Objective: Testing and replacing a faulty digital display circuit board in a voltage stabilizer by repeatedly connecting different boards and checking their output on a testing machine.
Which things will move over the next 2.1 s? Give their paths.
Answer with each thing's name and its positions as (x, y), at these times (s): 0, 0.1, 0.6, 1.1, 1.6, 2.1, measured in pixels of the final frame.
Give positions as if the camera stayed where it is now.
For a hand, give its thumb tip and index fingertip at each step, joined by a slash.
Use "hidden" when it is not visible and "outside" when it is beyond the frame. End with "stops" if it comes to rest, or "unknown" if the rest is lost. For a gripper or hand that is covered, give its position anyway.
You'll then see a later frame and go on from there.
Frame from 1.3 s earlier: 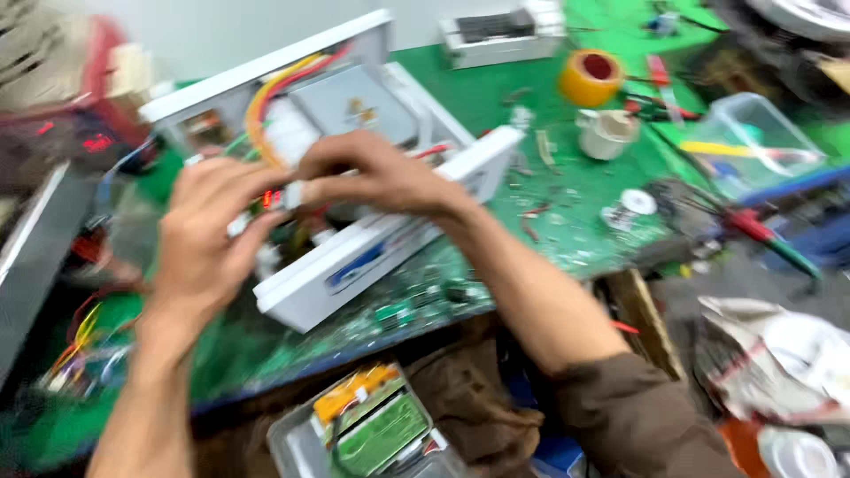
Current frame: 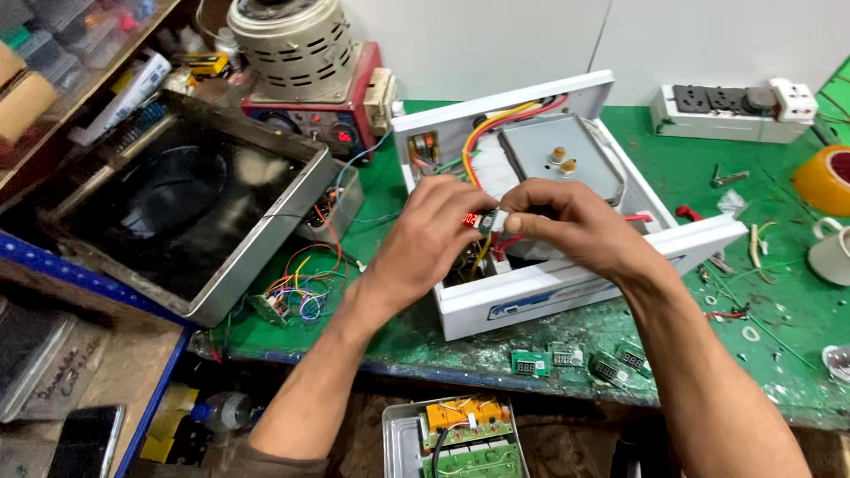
small green digital display board: (478, 220) (462, 212) (389, 293) (396, 317) stops
left hand: (485, 231)/(493, 196) (470, 219)/(476, 181) (389, 313)/(392, 278) (393, 332)/(398, 304) (396, 332)/(399, 303) (392, 330)/(389, 295)
right hand: (499, 229)/(498, 232) (507, 224)/(506, 227) (515, 217)/(511, 215) (513, 226)/(509, 223) (504, 231)/(499, 229) (520, 222)/(501, 219)

